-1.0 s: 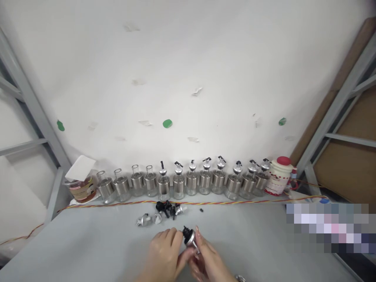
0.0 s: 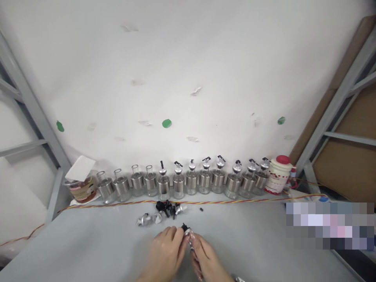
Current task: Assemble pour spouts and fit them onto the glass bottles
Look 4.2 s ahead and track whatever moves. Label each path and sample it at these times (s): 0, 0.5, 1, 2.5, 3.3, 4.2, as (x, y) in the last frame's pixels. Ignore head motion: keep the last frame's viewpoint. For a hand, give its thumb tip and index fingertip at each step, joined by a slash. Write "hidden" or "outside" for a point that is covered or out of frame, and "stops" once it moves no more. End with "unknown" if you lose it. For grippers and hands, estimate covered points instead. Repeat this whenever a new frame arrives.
silver pour spout with black stopper: (187, 233) (188, 233) (189, 236) (168, 217) (175, 225) (178, 228)
small black spout tip: (201, 209) (201, 209) (201, 209) (202, 207) (185, 235) (185, 240)
left hand: (184, 236)/(183, 241) (183, 239)/(182, 246) (182, 241)/(185, 249) (163, 221)/(170, 208) (177, 221)/(177, 218) (179, 227)/(178, 221)
right hand: (192, 233)/(188, 247) (191, 237)/(191, 253) (189, 244)/(190, 258) (206, 211)/(200, 210) (187, 238)/(184, 235) (188, 244)/(182, 252)

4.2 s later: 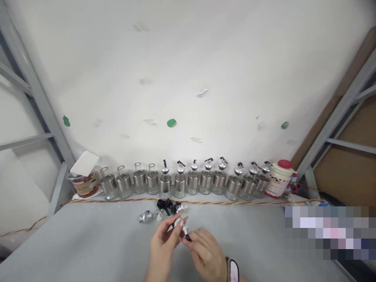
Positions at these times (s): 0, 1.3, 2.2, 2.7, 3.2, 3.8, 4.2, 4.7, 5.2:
silver pour spout with black stopper: (181, 226) (181, 231) (154, 206) (171, 222) (180, 222) (185, 229) stops
black spout lever: hidden hidden (168, 210) (195, 220) (197, 218) (192, 232) (187, 236) stops
left hand: (182, 224)/(181, 219) (185, 227)/(182, 226) (159, 203)/(156, 195) (175, 212)/(177, 213) (181, 216)/(181, 209) (182, 220)/(191, 222) (195, 241)/(194, 228) (193, 240)/(193, 223) (193, 238)/(195, 229)
right hand: (190, 241)/(184, 249) (184, 242)/(175, 232) (172, 218)/(170, 222) (197, 215)/(199, 212) (202, 216)/(201, 218) (198, 227)/(200, 234) (195, 231)/(198, 237) (194, 233)/(198, 240) (194, 232)/(198, 242)

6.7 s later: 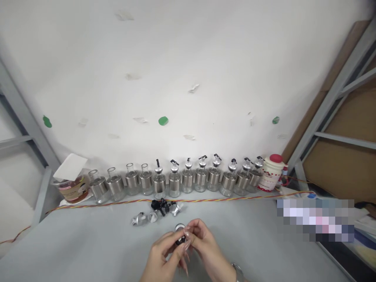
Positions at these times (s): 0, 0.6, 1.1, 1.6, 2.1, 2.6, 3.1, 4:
silver pour spout with black stopper: (180, 231) (184, 231) (182, 231) (185, 233) (191, 232) (191, 233) (189, 240) (188, 234)
black spout lever: (180, 240) (183, 241) (180, 240) (182, 244) (184, 243) (184, 243) (183, 251) (182, 242)
left hand: (186, 244)/(190, 231) (188, 246)/(192, 234) (185, 241)/(190, 233) (183, 243)/(191, 235) (187, 246)/(183, 226) (188, 247)/(188, 250) unknown
right hand: (188, 230)/(189, 230) (188, 233)/(183, 245) (185, 232)/(180, 243) (187, 234)/(184, 246) (195, 220)/(188, 225) (194, 220)/(192, 235) (190, 225)/(190, 238) (188, 230)/(184, 236)

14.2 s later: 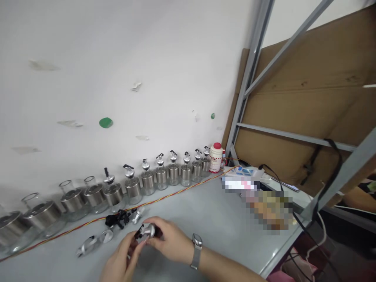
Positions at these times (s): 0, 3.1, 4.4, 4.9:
black spout lever: (140, 232) (158, 221) (149, 242) (151, 243)
right hand: (146, 244)/(143, 227) (161, 209)/(166, 218) (151, 226)/(151, 218) (154, 226)/(156, 222)

